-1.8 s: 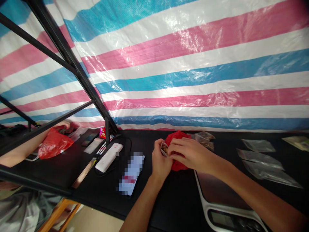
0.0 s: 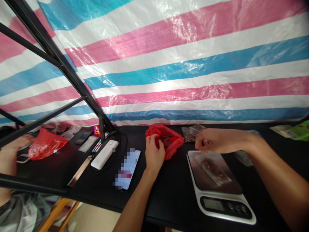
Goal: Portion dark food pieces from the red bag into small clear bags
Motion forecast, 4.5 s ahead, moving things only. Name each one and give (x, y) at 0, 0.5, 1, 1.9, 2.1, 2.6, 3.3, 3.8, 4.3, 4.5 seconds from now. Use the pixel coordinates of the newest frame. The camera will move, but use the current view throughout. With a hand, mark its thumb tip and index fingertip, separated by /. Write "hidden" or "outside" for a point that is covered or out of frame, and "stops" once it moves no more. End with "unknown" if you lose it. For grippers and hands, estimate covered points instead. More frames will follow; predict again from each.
small clear bag of dark food pieces: (213, 170) (213, 170) (203, 168) (155, 142) (154, 141) (154, 141) (153, 141) (153, 141) (156, 141) (161, 142)
small clear scoop cup: hidden hidden hidden hidden hidden (165, 147) (171, 148) (171, 148) (170, 138) (171, 132)
left hand: (159, 141)/(159, 136) (160, 141)/(165, 142) (162, 140)/(163, 138) (160, 142)/(152, 133) (157, 144)/(151, 133) (158, 146)/(152, 132) (159, 144)/(155, 134) (161, 143)/(158, 136) (159, 143)/(156, 131) (162, 145)/(162, 132)
right hand: (202, 148)/(203, 151) (203, 152)/(198, 155) (198, 154)/(197, 158) (172, 143)/(164, 141) (171, 146)/(164, 148) (172, 150)/(168, 149) (173, 150)/(170, 146) (171, 150)/(170, 148) (175, 138)/(171, 136) (175, 134)/(170, 130)

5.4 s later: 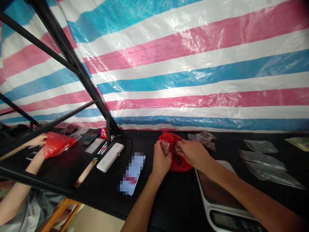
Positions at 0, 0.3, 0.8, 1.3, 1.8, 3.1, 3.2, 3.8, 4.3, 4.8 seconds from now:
small clear bag of dark food pieces: (165, 148) (162, 147) (165, 147) (169, 149) (159, 146) (222, 179) (222, 179) (222, 179) (223, 181) (181, 155)
small clear scoop cup: (178, 149) (177, 152) (178, 141) (174, 140) (175, 154) hidden hidden hidden hidden hidden
left hand: (168, 153)/(165, 142) (170, 151)/(167, 143) (168, 150)/(167, 142) (170, 152)/(170, 141) (166, 143)/(158, 137) (183, 158)/(187, 156) (182, 157)/(187, 156) (180, 154)/(184, 155) (178, 153)/(184, 154) (189, 160)/(185, 148)
right hand: (181, 152)/(178, 148) (179, 154)/(178, 152) (181, 143)/(177, 141) (179, 142)/(171, 138) (175, 147)/(169, 137) (212, 160)/(202, 158) (213, 158)/(203, 156) (214, 162)/(205, 160) (212, 166)/(207, 168) (189, 149)/(186, 152)

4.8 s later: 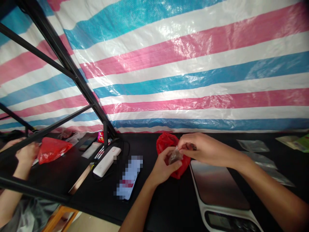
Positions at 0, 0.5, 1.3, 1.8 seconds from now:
small clear bag of dark food pieces: (174, 157) (166, 151) stops
left hand: (182, 161)/(180, 150) (167, 154)/(167, 144) (168, 155)/(170, 146) (170, 154)/(169, 144)
right hand: (182, 151)/(180, 154) (176, 158)/(172, 149) (179, 149)/(177, 145) (179, 151)/(176, 146)

